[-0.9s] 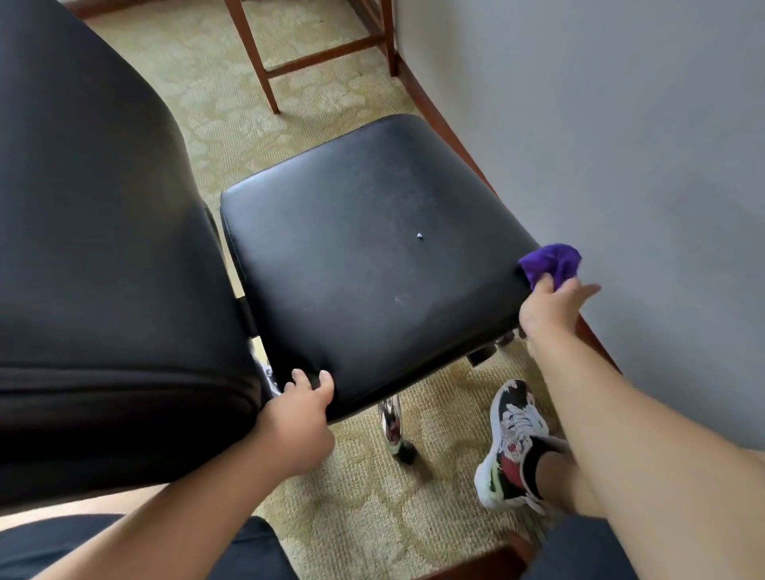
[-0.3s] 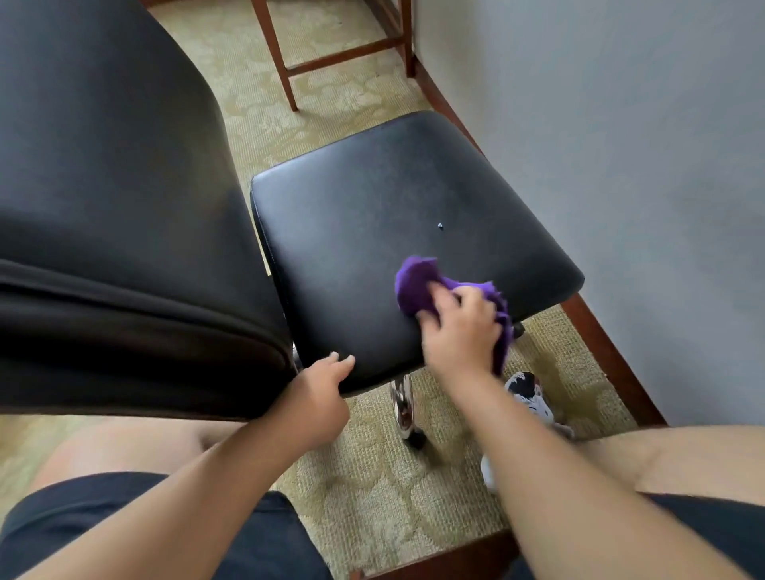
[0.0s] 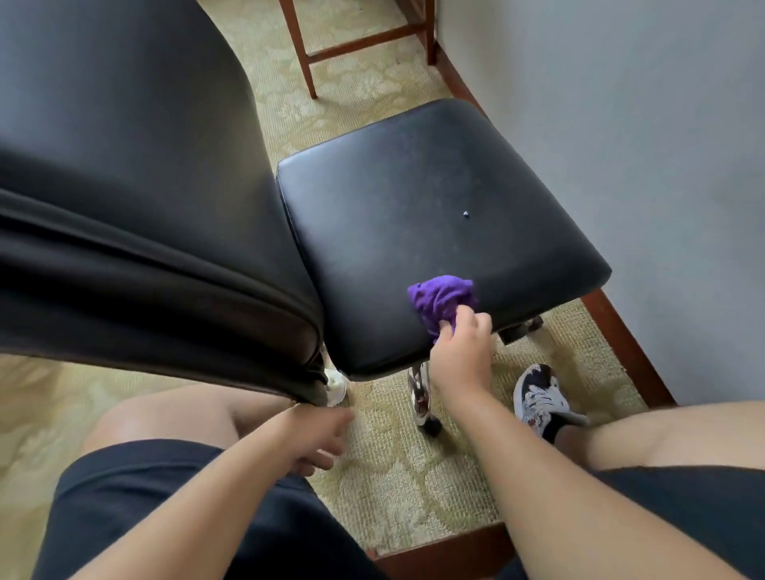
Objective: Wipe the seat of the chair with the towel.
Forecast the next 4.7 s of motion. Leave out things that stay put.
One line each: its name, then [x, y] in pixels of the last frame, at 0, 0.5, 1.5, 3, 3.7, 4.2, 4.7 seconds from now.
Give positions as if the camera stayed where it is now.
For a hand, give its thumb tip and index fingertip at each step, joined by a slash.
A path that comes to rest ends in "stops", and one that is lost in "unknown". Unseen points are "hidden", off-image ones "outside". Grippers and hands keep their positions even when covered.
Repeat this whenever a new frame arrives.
purple towel: [442, 299] [389, 299] [327, 318] [334, 174] [308, 185] [416, 119] [379, 154]
black leather swivel chair: [359, 251] [354, 247] [343, 229] [351, 161] [353, 162] [351, 161] [385, 153]
left hand: [354, 413]/[342, 435] [308, 375]/[294, 393] [282, 361]/[271, 365] [318, 239]/[292, 217] [315, 227]/[313, 215] [316, 227]/[299, 201] [318, 224]/[307, 198]
right hand: [449, 324]/[449, 322] [396, 310]/[389, 283] [330, 289]/[324, 284] [283, 197]/[286, 198] [261, 200]/[259, 209] [416, 120]/[417, 122] [333, 161]/[335, 164]

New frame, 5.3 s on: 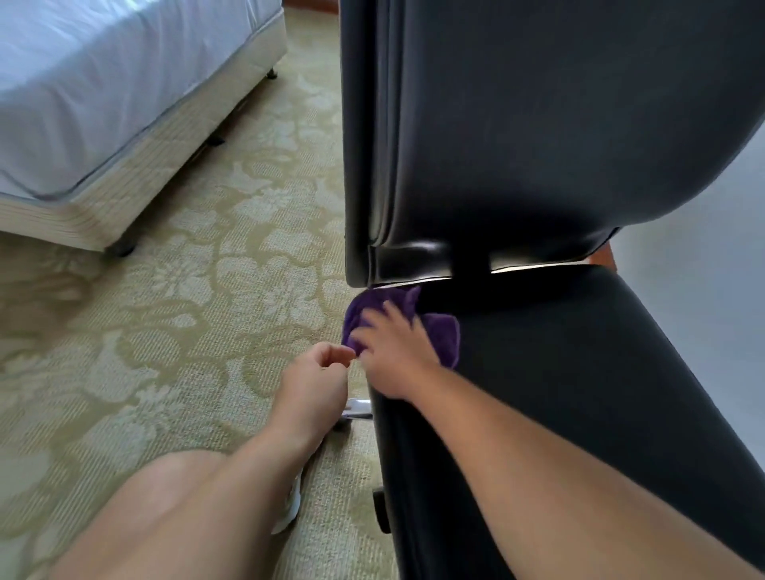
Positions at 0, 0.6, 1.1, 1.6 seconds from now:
purple towel: [400, 321] outside outside hidden
black leather swivel chair: [490, 329] [512, 482] outside outside
left hand: [333, 373]/[356, 357] [360, 519]/[373, 517] outside unknown
right hand: [362, 352]/[350, 341] outside outside unknown

